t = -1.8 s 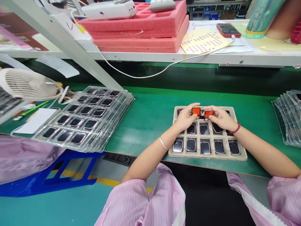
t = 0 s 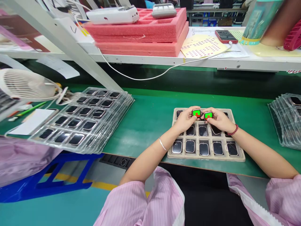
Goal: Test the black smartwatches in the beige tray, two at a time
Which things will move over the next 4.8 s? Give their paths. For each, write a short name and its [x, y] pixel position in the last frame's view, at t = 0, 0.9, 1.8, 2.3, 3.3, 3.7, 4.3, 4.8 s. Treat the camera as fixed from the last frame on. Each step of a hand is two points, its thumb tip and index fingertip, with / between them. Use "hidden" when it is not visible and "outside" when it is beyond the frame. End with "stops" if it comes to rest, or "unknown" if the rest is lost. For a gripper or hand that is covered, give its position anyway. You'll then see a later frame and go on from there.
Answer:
black smartwatch: [197, 114] [195, 114] [195, 113] [195, 113] [192, 106] [198, 111] [198, 114] [198, 114]
black smartwatch: [208, 116] [208, 115] [208, 114] [208, 115] [217, 103] [211, 111] [211, 114] [210, 114]
left hand: [198, 117]/[201, 107] [197, 117]/[199, 111] [198, 117]/[199, 109] [196, 118]/[200, 110] [187, 100]/[199, 111] [201, 120]/[200, 107] [199, 118]/[202, 110] [198, 120]/[202, 111]
right hand: [206, 119]/[203, 113] [207, 117]/[202, 112] [208, 119]/[202, 112] [208, 120]/[201, 111] [222, 97]/[209, 106] [207, 117]/[207, 107] [207, 118]/[205, 112] [207, 119]/[204, 113]

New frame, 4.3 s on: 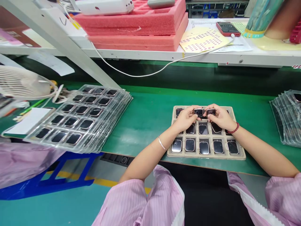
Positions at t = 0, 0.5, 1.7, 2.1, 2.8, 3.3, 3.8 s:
black smartwatch: [198, 113] [198, 113] [197, 114] [197, 114] [195, 111] outside [197, 113]
left hand: [198, 117]/[201, 109] [198, 119]/[202, 109] [200, 116]/[201, 111] [198, 117]/[202, 109] [198, 120]/[199, 107] outside [198, 121]/[200, 107]
right hand: [207, 117]/[205, 111] [207, 118]/[204, 112] [207, 118]/[203, 113] [207, 118]/[203, 113] [207, 119]/[204, 113] [211, 108]/[204, 106] unknown

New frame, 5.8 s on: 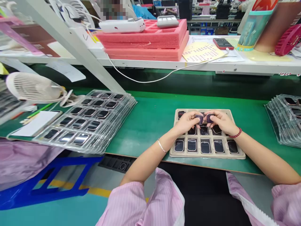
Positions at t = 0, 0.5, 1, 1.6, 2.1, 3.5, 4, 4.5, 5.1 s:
black smartwatch: [199, 119] [197, 118] [199, 116] [199, 119] [199, 119] [205, 117] stops
black smartwatch: [192, 116] [192, 116] [192, 116] [192, 116] [192, 116] [192, 116] [192, 116] [192, 116] [197, 122]
left hand: [203, 120]/[203, 116] [200, 124]/[201, 116] [200, 119]/[202, 110] [202, 121]/[201, 112] [203, 122]/[202, 114] [206, 114]/[206, 114] [187, 127]/[188, 120] [183, 131]/[183, 127] [203, 120]/[202, 117]
right hand: [208, 117]/[204, 115] [208, 124]/[203, 115] [208, 120]/[204, 109] [207, 124]/[203, 116] [207, 124]/[203, 116] [213, 112]/[212, 112] unknown

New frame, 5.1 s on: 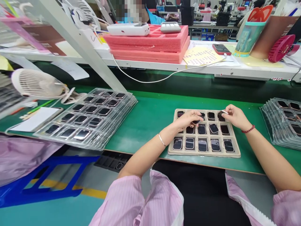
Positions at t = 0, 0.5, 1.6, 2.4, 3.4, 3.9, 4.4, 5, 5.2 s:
black smartwatch: [222, 116] [209, 112] [207, 114] [210, 118] [208, 119] stops
right hand: [221, 114]/[227, 113] [210, 112]/[205, 107] [209, 116]/[204, 110] [209, 116]/[205, 115] [206, 119]/[203, 117] [206, 119]/[203, 117] [207, 122]/[203, 114] stops

